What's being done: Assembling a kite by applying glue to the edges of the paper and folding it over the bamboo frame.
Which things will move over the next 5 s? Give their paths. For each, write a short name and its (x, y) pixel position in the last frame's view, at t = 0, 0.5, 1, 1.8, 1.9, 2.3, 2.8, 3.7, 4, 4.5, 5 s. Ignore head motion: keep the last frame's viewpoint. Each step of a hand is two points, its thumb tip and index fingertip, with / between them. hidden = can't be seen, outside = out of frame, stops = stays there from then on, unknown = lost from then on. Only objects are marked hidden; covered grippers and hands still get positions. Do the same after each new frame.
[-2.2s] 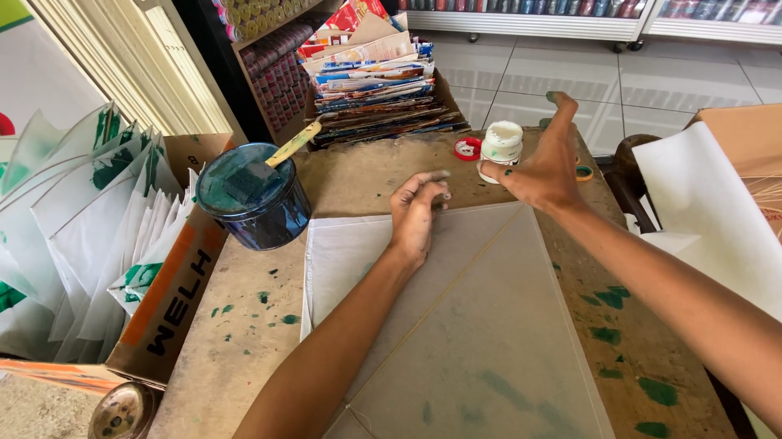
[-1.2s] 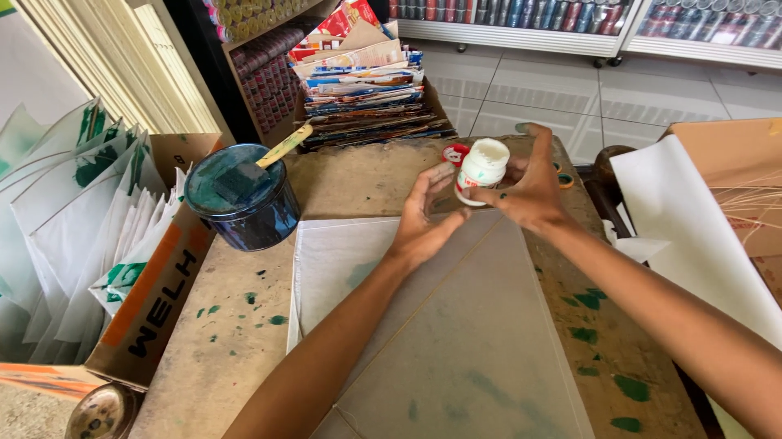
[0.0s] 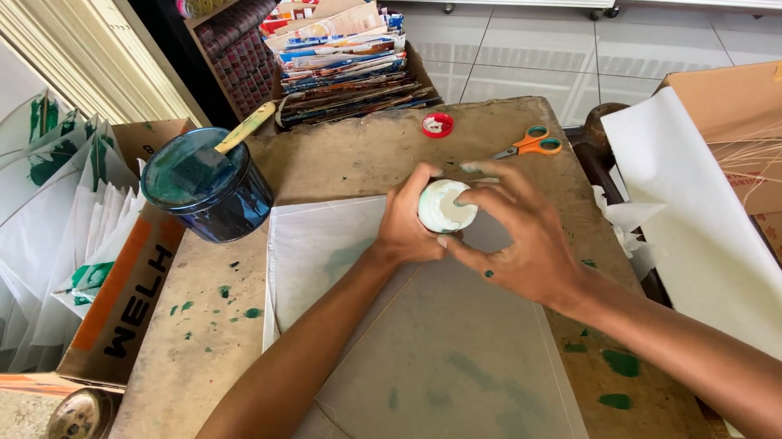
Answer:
white glue jar with red label: (445, 207) (457, 212) (462, 216) (462, 216) (462, 216) (463, 218) (450, 201) (454, 199) (452, 198) (431, 183) (432, 187)
left hand: (457, 227)/(443, 181) (471, 229)/(457, 194) (469, 229)/(461, 199) (469, 229)/(462, 199) (474, 225)/(461, 200) (468, 230)/(462, 202) (460, 222)/(442, 183) (462, 223)/(447, 183) (463, 223)/(444, 181) (453, 206)/(427, 173) (436, 197)/(409, 150)
right hand: (446, 235)/(458, 199) (448, 239)/(458, 216) (454, 243)/(467, 234) (448, 251)/(476, 248) (443, 254)/(475, 249) (447, 250)/(481, 245) (457, 237)/(468, 200) (466, 238)/(465, 190) (470, 236)/(468, 187) (498, 202)/(506, 154) (507, 201)/(514, 154)

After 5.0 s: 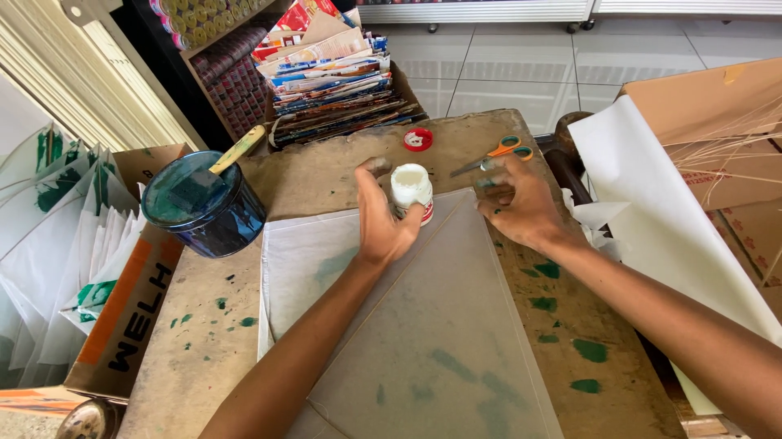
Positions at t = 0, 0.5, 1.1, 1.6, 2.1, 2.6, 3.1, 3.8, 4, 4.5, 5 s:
white glue jar with red label: (412, 194) (396, 181) (396, 187) stops
left hand: (412, 202)/(385, 160) (419, 196)/(379, 164) (414, 208)/(383, 171) (452, 221)/(468, 199) stops
right hand: (481, 204)/(484, 160) (478, 197)/(489, 151) (495, 199)/(492, 159) (497, 197)/(485, 172) (493, 200)/(480, 179) (490, 200)/(478, 181) (491, 200)/(478, 180) (489, 203)/(478, 187) (490, 204)/(478, 186) stops

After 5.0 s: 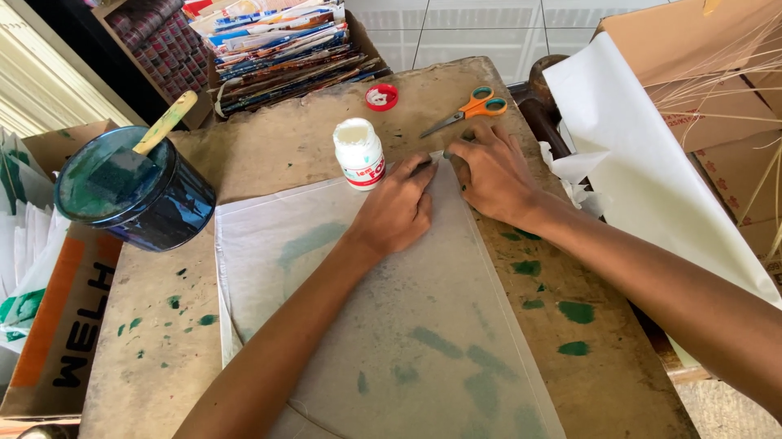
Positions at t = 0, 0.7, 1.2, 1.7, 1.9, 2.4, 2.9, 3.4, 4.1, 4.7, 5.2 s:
left hand: (423, 190)/(437, 166) (424, 192)/(436, 169) (430, 194)/(436, 170) (442, 201)/(438, 170) (445, 207)/(437, 168) (451, 214)/(442, 169) stops
right hand: (464, 170)/(451, 152) (467, 186)/(451, 168) (475, 210)/(457, 183) (484, 209)/(467, 184) (480, 209)/(465, 180) (479, 213)/(464, 194) (484, 175)/(462, 153) (474, 172)/(455, 155) (479, 164)/(456, 141) (495, 186)/(469, 165) (482, 204)/(462, 179)

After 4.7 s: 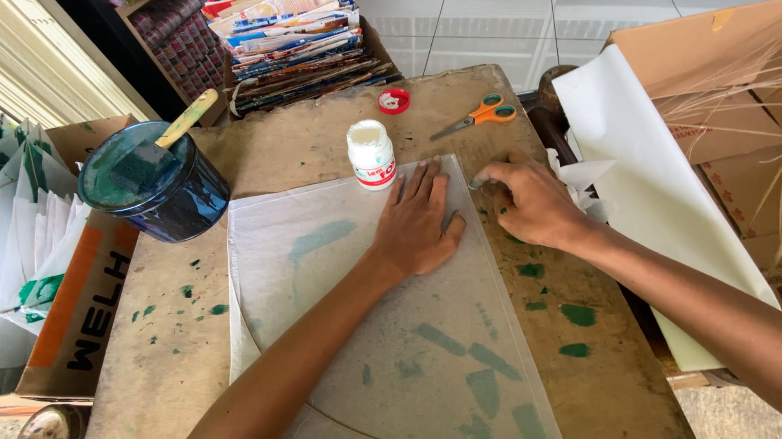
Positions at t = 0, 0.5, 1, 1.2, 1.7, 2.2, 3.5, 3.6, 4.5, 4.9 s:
white glue jar with red label: (371, 155) (371, 155) (371, 155) (371, 155) (371, 155) (371, 155) (366, 153) (367, 152) (414, 172) (406, 169)
left hand: (459, 217)/(447, 183) (458, 218)/(451, 183) (459, 219)/(450, 186) (456, 219)/(450, 187) (457, 217)/(450, 187) (457, 218)/(450, 185) (389, 168)/(343, 140) (390, 170)/(349, 144) (413, 191)/(404, 150) (418, 190)/(396, 147)
right hand: (501, 190)/(476, 169) (488, 207)/(470, 183) (496, 220)/(472, 208) (501, 214)/(479, 212) (492, 213)/(467, 200) (509, 211)/(485, 198) (407, 159)/(403, 117) (405, 158)/(400, 115) (409, 205)/(433, 194) (423, 198)/(424, 166)

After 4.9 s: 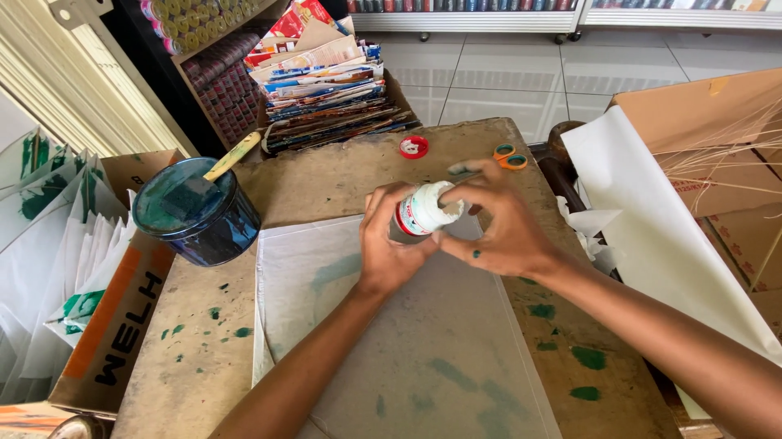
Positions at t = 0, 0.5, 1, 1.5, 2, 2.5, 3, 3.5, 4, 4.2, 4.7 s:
white glue jar with red label: (426, 210) (400, 199) (402, 205) stops
left hand: (436, 229)/(418, 190) (417, 219)/(386, 192) (451, 261)/(463, 250) (485, 284)/(474, 237) (486, 286)/(474, 236) (487, 287)/(474, 237) (485, 290)/(475, 238) (480, 290)/(474, 239) (480, 291)/(473, 238) (479, 293)/(470, 237) (425, 238)/(370, 193)
right hand: (441, 237)/(443, 208) (505, 242)/(493, 215) (494, 266)/(494, 237) (505, 257)/(496, 233) (507, 261)/(496, 238) (505, 267)/(492, 245) (509, 275)/(492, 259) (520, 286)/(501, 288) (525, 272)/(489, 248) (528, 261)/(496, 231) (492, 225)/(479, 189)

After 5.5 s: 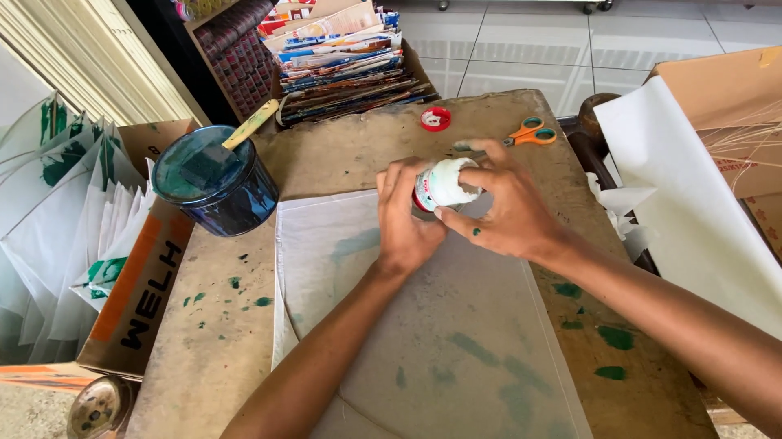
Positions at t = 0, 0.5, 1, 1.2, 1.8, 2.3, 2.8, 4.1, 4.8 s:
white glue jar with red label: (445, 185) (451, 189) (430, 180) (427, 181) (420, 185) stops
left hand: (451, 202)/(437, 165) (450, 206)/(442, 168) (444, 206)/(417, 167) (441, 206)/(415, 173) (494, 238)/(499, 232) (489, 256)/(510, 260) (485, 274)/(511, 261) stops
right hand: (440, 212)/(456, 185) (441, 216)/(465, 206) (487, 204)/(493, 152) (520, 211)/(515, 169) (558, 279)/(541, 256) (557, 280)/(541, 262) (561, 279)/(537, 257) (551, 282)/(532, 256) (548, 291)/(525, 264)

